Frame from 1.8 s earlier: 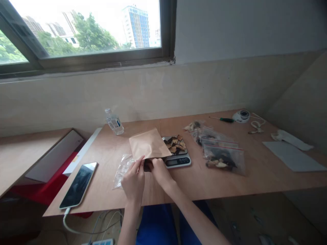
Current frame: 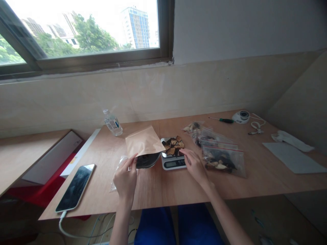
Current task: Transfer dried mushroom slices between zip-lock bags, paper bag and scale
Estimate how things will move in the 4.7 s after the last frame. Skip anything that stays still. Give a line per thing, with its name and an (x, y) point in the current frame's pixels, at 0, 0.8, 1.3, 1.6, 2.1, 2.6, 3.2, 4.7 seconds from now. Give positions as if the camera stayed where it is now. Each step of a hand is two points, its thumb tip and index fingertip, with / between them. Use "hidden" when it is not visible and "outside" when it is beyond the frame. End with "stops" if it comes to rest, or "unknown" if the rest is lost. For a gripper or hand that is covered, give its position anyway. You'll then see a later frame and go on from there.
brown paper pouch with red label: (145, 145) (146, 145) (143, 138) (140, 136) stops
clear zip-lock bag with red seal: (118, 170) (118, 170) (118, 170) (118, 170) (131, 169) (157, 171) (160, 175) (157, 162)
left hand: (135, 159)/(136, 154) (137, 159)/(138, 154) (134, 151)/(134, 147) (133, 159)/(131, 154) (137, 177)/(138, 179) (160, 188)/(162, 179) (159, 185)/(158, 175) (149, 164)/(148, 169)
right hand: (186, 156)/(179, 151) (193, 164)/(186, 160) (190, 170)/(181, 167) (194, 170)/(186, 167) (190, 172)/(183, 169) (165, 173)/(162, 172) (166, 177)/(160, 175) (176, 152)/(177, 142)

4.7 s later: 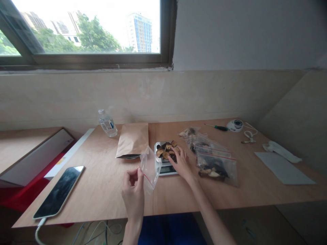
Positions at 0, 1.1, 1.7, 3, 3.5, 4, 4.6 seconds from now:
clear zip-lock bag with red seal: (149, 168) (150, 167) (147, 171) (145, 173) (148, 173) (144, 173) (146, 174)
dried mushroom slices: (167, 150) (166, 150) (166, 148) (169, 148) (166, 147) (167, 149) (146, 172)
right hand: (170, 157)/(171, 147) (172, 151)/(171, 149) (145, 163)/(141, 152) (172, 153)/(170, 152) (146, 162)/(144, 157) (166, 156)/(162, 153) (155, 156)/(151, 155)

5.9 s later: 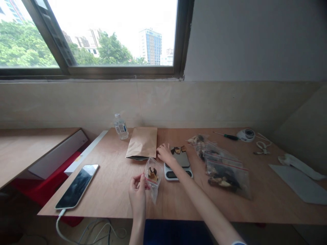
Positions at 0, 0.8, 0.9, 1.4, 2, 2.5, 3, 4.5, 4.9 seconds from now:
clear zip-lock bag with red seal: (153, 177) (157, 176) (157, 177) (157, 181) (167, 181) (162, 175) (180, 182) (178, 191) (178, 188)
dried mushroom slices: (153, 174) (157, 172) (157, 173) (157, 177) (167, 179) (163, 175) (177, 183) (179, 198) (178, 194)
left hand: (145, 174)/(144, 177) (150, 171)/(149, 174) (149, 171)/(149, 175) (149, 175)/(148, 177) (159, 176)/(159, 178) (154, 178)/(155, 178) (162, 179)/(155, 170) (161, 177)/(161, 179) (160, 179)/(161, 178)
right hand: (159, 154)/(157, 152) (174, 152)/(176, 145) (174, 152)/(178, 144) (181, 151)/(177, 148) (171, 159)/(167, 155) (177, 174)/(172, 161) (196, 177)/(189, 176) (200, 181)/(194, 178) (198, 178)/(193, 176)

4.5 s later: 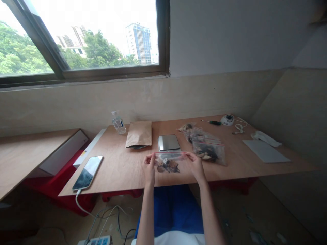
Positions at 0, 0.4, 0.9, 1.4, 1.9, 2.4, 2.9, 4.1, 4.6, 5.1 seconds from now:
clear zip-lock bag with red seal: (169, 163) (169, 162) (169, 163) (169, 163) (165, 159) (164, 162) (163, 163) (178, 159) (198, 157) (195, 146)
dried mushroom slices: (168, 166) (168, 165) (169, 165) (169, 165) (165, 159) (163, 164) (163, 165) (179, 161) (198, 160) (194, 147)
left hand: (154, 155)/(155, 157) (154, 157)/(155, 158) (153, 159)/(155, 159) (154, 160)/(154, 160) (157, 159)/(157, 159) (157, 159)/(158, 160) (157, 159)/(158, 160) (156, 154)/(161, 157) (146, 155)/(151, 159) (148, 157)/(152, 162)
right hand: (184, 153)/(181, 153) (183, 153)/(181, 153) (185, 154)/(182, 153) (185, 155)/(183, 154) (162, 157)/(160, 155) (161, 156)/(160, 161) (164, 157)/(162, 160) (191, 151)/(190, 154) (203, 153)/(206, 146) (201, 142)/(199, 138)

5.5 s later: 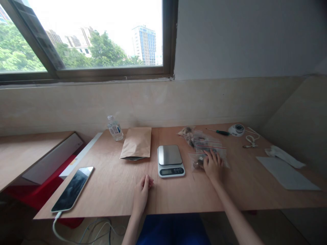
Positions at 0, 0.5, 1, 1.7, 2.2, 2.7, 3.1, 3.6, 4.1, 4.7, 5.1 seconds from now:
clear zip-lock bag with red seal: (202, 163) (202, 163) (202, 163) (202, 163) (202, 163) (202, 163) (202, 163) (202, 163) (202, 165) (155, 168) (141, 177)
dried mushroom slices: (200, 164) (200, 164) (200, 164) (200, 164) (200, 164) (200, 164) (200, 164) (200, 164) (202, 168) (158, 169) (137, 179)
left hand: (148, 176)/(152, 183) (132, 165)/(120, 157) (126, 153)/(128, 149) (125, 128)/(126, 127) (134, 127)/(133, 124) (140, 158)/(141, 156) (163, 183)/(167, 187) (156, 182)/(157, 184) (155, 183)/(155, 185) (165, 176)/(170, 175) (148, 173)/(157, 173)
right hand: (207, 157)/(205, 151) (207, 157)/(205, 151) (207, 157)/(205, 151) (207, 157)/(205, 151) (208, 157)/(205, 151) (208, 157)/(205, 151) (208, 157)/(205, 151) (206, 159)/(201, 152) (202, 156)/(199, 155) (165, 165)/(164, 169) (150, 174)/(149, 177)

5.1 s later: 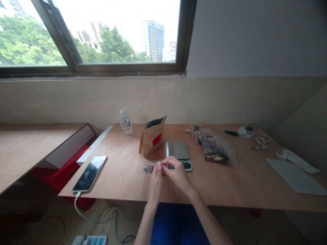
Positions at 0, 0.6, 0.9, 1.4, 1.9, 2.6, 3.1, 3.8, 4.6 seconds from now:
clear zip-lock bag with red seal: (155, 167) (158, 170) (159, 168) (165, 170) (165, 170) (168, 174) (167, 175) (166, 174) (173, 161)
dried mushroom slices: (150, 168) hidden hidden hidden hidden hidden hidden hidden (173, 160)
left hand: (160, 164)/(167, 166) (157, 164)/(158, 177) (163, 165)/(163, 176) (164, 168)/(165, 175) (164, 165)/(165, 173) (166, 168)/(168, 176) (166, 168)/(168, 175) (166, 170)/(164, 177) (162, 170)/(163, 179)
right hand: (162, 165)/(160, 168) (165, 169)/(161, 174) (164, 168)/(162, 173) (165, 168)/(167, 172) (165, 168)/(164, 172) (167, 168)/(167, 170) (165, 172)/(166, 170) (164, 175)/(165, 174) (184, 153)/(186, 157)

